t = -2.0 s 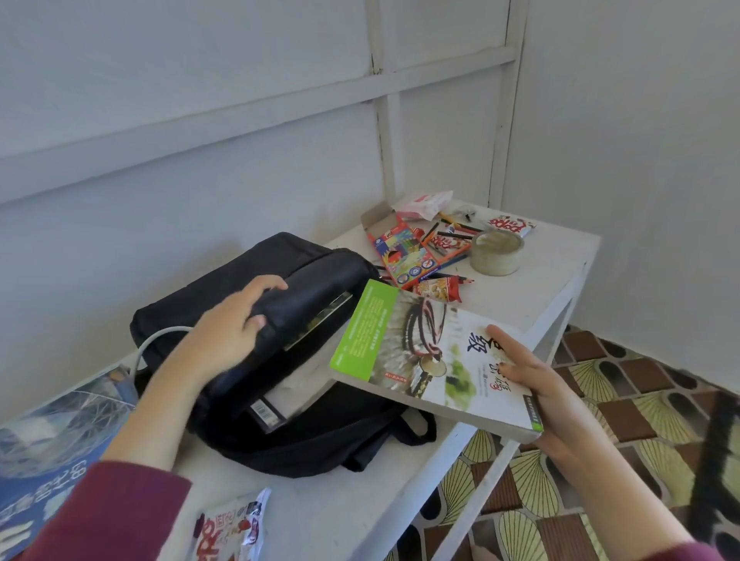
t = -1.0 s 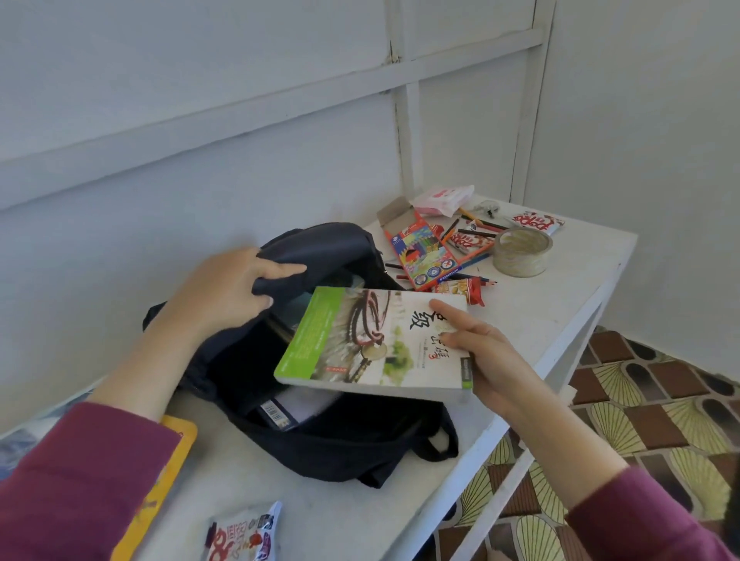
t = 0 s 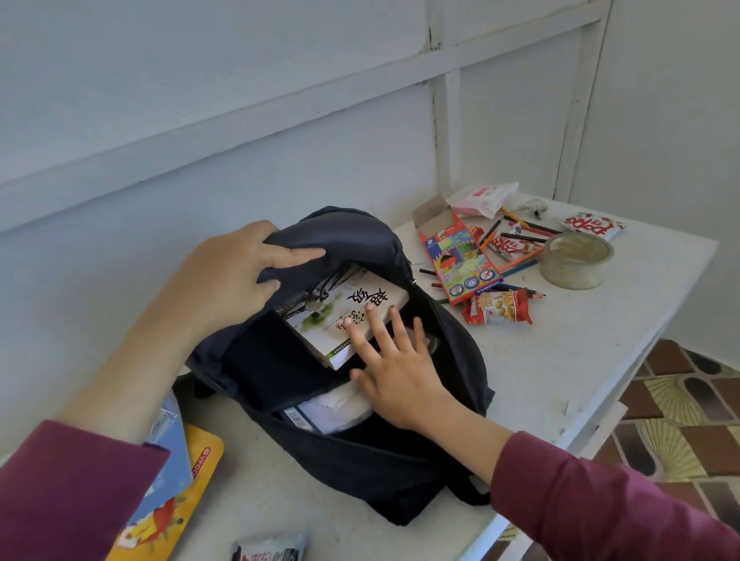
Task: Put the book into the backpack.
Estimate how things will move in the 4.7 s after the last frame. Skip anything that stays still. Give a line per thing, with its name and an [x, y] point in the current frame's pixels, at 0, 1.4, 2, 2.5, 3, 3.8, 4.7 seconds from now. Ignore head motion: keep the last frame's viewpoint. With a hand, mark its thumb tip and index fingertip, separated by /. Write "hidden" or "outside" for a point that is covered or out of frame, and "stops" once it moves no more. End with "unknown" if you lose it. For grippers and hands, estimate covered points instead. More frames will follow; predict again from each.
black backpack: [341, 364] [339, 383] [326, 370] [326, 370] [326, 370] [326, 370] [321, 381]
green and white book: [338, 310] [346, 335] hidden hidden hidden hidden hidden
blue astronaut book: [156, 445] [156, 445] [70, 494] [88, 478] outside [270, 411] [499, 352]
left hand: [278, 271]/[325, 237] [278, 362]/[302, 332] [30, 522]/[41, 488] [41, 475]/[49, 454] outside [197, 402]/[203, 365] [389, 429]/[412, 403]
right hand: [352, 363]/[348, 313] [284, 439]/[297, 420] [107, 436]/[110, 434] [138, 389]/[119, 407] [97, 351]/[11, 349] [361, 394]/[321, 354] [547, 391]/[539, 338]

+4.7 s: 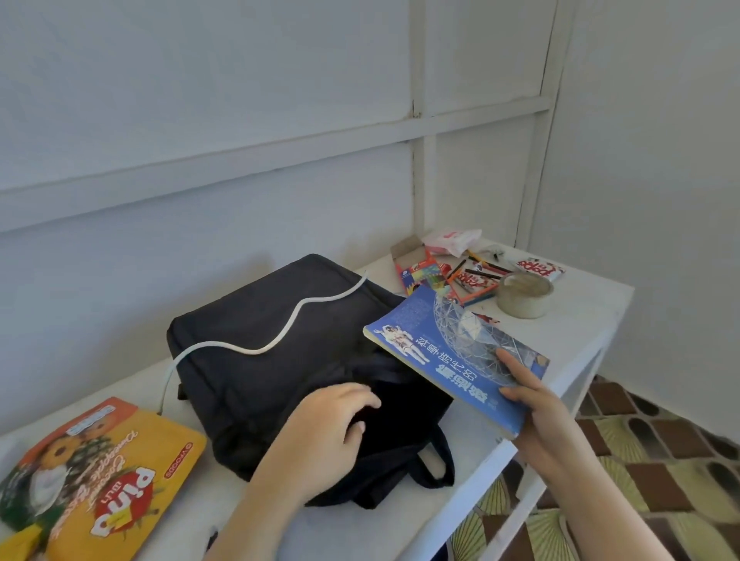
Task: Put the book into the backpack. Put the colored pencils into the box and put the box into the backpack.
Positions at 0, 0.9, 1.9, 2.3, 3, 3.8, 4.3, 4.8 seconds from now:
black backpack: [306, 376] [306, 380] [317, 384] [322, 381] [321, 384] [317, 384] [318, 381] [312, 385]
blue astronaut book: [457, 353] [425, 391] [339, 338] [336, 333] [325, 323] [334, 325] hidden hidden
red colored pencil box: [421, 271] [421, 271] [421, 271] [421, 271] [421, 271] [421, 271] [421, 271] [424, 286]
left hand: [365, 415]/[385, 393] [306, 357]/[322, 323] [288, 326]/[305, 283] [293, 326]/[307, 289] [287, 317]/[304, 282] [287, 322]/[304, 289] [391, 328]/[397, 324] [506, 389]/[494, 361]
right hand: [495, 389]/[489, 347] [476, 416]/[458, 377] [349, 368]/[349, 325] [355, 349]/[357, 328] [321, 369]/[332, 322] [332, 373]/[332, 329] [448, 297]/[438, 295] [445, 291]/[433, 270]

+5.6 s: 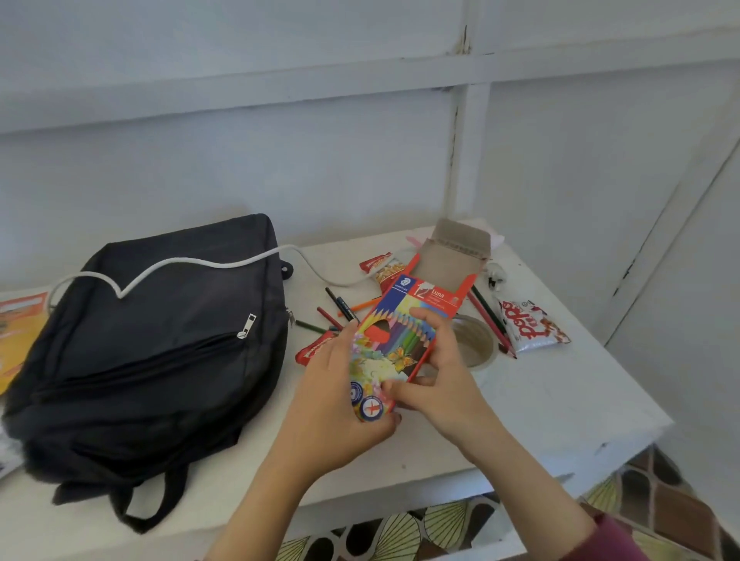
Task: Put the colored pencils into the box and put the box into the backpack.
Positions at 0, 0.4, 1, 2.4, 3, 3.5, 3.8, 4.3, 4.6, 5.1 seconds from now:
red colored pencil box: [399, 330] [402, 366] [404, 439] [411, 414] stops
dark brown pencil: [440, 303] [440, 303] [440, 303] [471, 304] [536, 343] [532, 386] [516, 388] [491, 405] [500, 403] [500, 403]
red pencil: [331, 319] [331, 319] [331, 319] [357, 337] [383, 293] [470, 328] [480, 325] [498, 323] [508, 352] [493, 392]
left hand: [403, 414]/[380, 319] [346, 448]/[349, 340] [301, 505]/[337, 437] [379, 351]/[394, 352] [391, 283]/[401, 274] [450, 289]/[461, 273] [471, 297]/[479, 279] [492, 318]/[510, 284] [505, 357]/[526, 333] [476, 395]/[491, 386]
right hand: [382, 384]/[403, 316] [516, 327]/[529, 290] [533, 425]/[507, 408] [506, 334]/[506, 338] [573, 315]/[573, 308] [559, 353]/[581, 332] [513, 386]/[561, 335] [530, 408]/[519, 389] [535, 400]/[537, 375] [531, 400]/[536, 369]

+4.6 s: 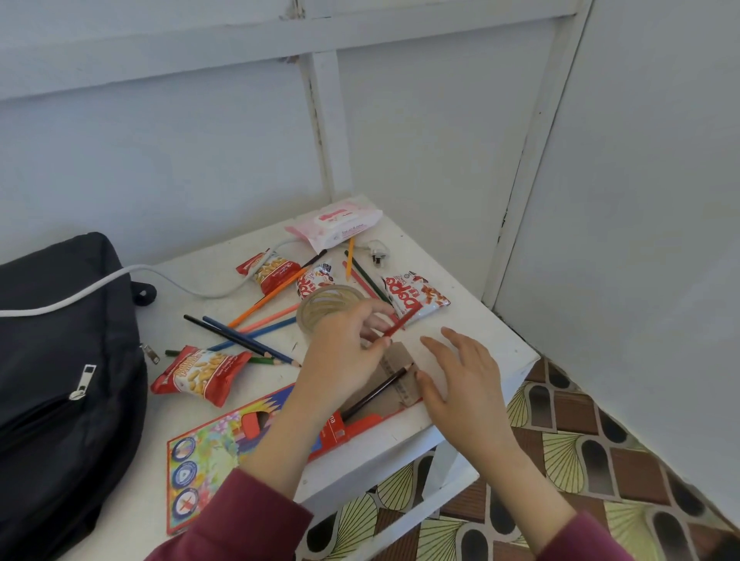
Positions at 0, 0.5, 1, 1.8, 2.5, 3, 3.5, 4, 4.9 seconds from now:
red colored pencil box: [289, 428] [289, 428] [274, 436] [270, 447] [270, 447] [270, 447] [270, 447] [270, 447] [260, 457]
dark brown pencil: [373, 396] [373, 396] [362, 411] stops
red pencil: [382, 335] [376, 379] [362, 401] [356, 412] stops
pink pencil: [368, 288] [368, 288] [368, 288] [365, 298] [414, 339] [376, 363] [363, 380] [370, 371] [355, 399]
green pencil: [229, 356] [229, 356] [229, 356] [224, 356] [242, 326] [305, 341] [345, 335] [371, 353] [349, 396]
left hand: [388, 337]/[401, 310] [367, 384]/[380, 370] [374, 418]/[356, 402] [253, 361]/[263, 351] [259, 315]/[269, 302] [282, 319]/[282, 304] [349, 325]/[357, 291] [363, 365]/[381, 343] [338, 419]/[329, 379]
right hand: [422, 371]/[424, 344] [421, 371]/[422, 339] [396, 381]/[376, 360] [397, 317]/[401, 319] [454, 292]/[472, 277] [371, 371]/[414, 306] [384, 375]/[398, 341] [382, 372]/[422, 317] [385, 376]/[372, 363]

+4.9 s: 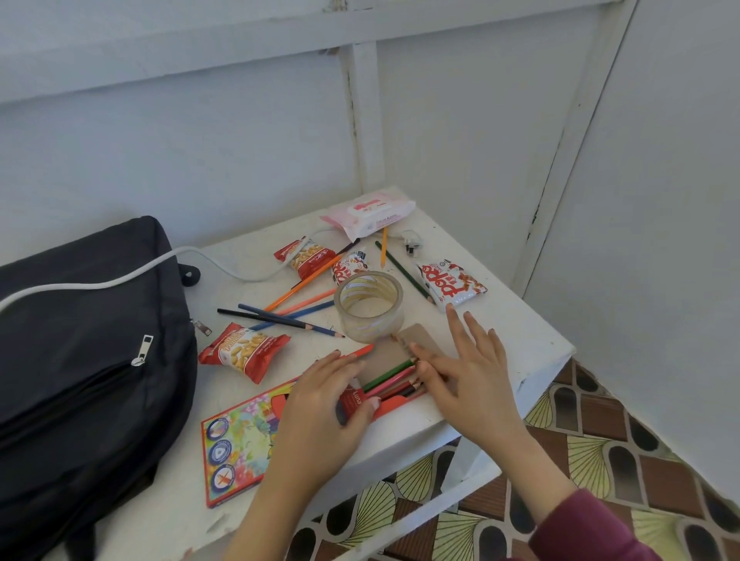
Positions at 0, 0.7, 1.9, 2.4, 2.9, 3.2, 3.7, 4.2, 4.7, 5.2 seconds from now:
dark green pencil: [404, 271] [404, 271] [467, 280] [426, 333] [395, 357] [391, 362] [391, 362] [391, 362] [390, 375] [380, 384]
dark blue pencil: [290, 320] [290, 320] [295, 295] [341, 312] [343, 321] [358, 312] [401, 317] [400, 345] [383, 369] [377, 378]
left hand: [376, 397]/[367, 359] [330, 352]/[339, 335] [302, 286]/[307, 276] [320, 296]/[323, 279] [326, 298]/[328, 283] [354, 294]/[359, 273] [388, 330]/[406, 300] [363, 369]/[384, 354] [370, 381]/[372, 368] [356, 373]/[361, 372]
right hand: [421, 359]/[407, 348] [425, 293]/[415, 281] [519, 267]/[520, 261] [465, 294]/[480, 282] [414, 366]/[435, 312] [416, 363]/[422, 323] [415, 362]/[433, 303] [415, 361]/[443, 302] [413, 364]/[402, 353] [409, 348]/[397, 364]

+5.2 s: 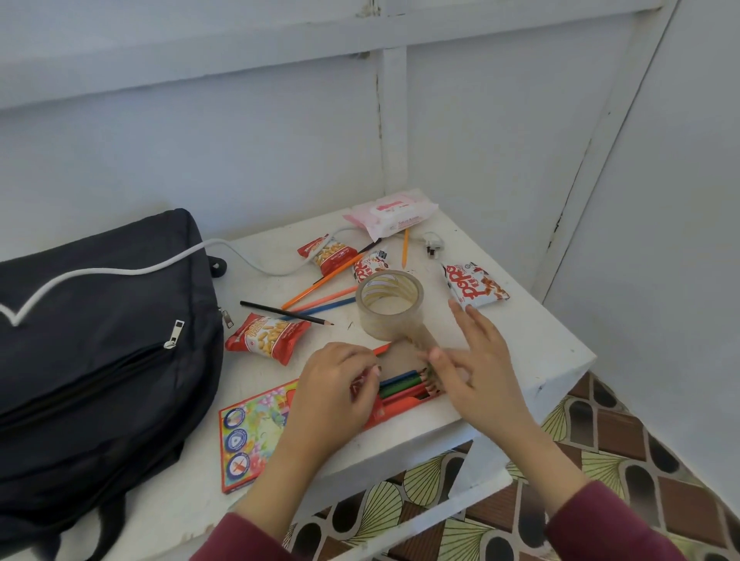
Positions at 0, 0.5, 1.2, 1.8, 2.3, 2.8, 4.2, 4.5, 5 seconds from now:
yellow pencil: [406, 248] [405, 246] [424, 225] [418, 338] [402, 358] [396, 368] stops
black pencil: [286, 312] [286, 312] [297, 273] [348, 299] [382, 312] [419, 331] [388, 372] stops
salmon orange pencil: [326, 298] [326, 298] [326, 298] [326, 298] [326, 298] [326, 298] [326, 298] [335, 285] [355, 256]
left hand: [376, 368]/[379, 368] [306, 322]/[321, 313] [310, 269]/[307, 260] [325, 277]/[322, 263] [389, 305]/[389, 267] [401, 348]/[414, 332] [315, 299]/[319, 276] [323, 300]/[325, 296] [328, 283]/[332, 285]
right hand: [429, 346]/[415, 361] [419, 262]/[392, 245] [468, 198]/[464, 191] [467, 300]/[476, 293] [433, 362]/[440, 337] [433, 359]/[456, 317] [428, 272]/[417, 264] [408, 269]/[402, 261] [409, 268]/[404, 260]

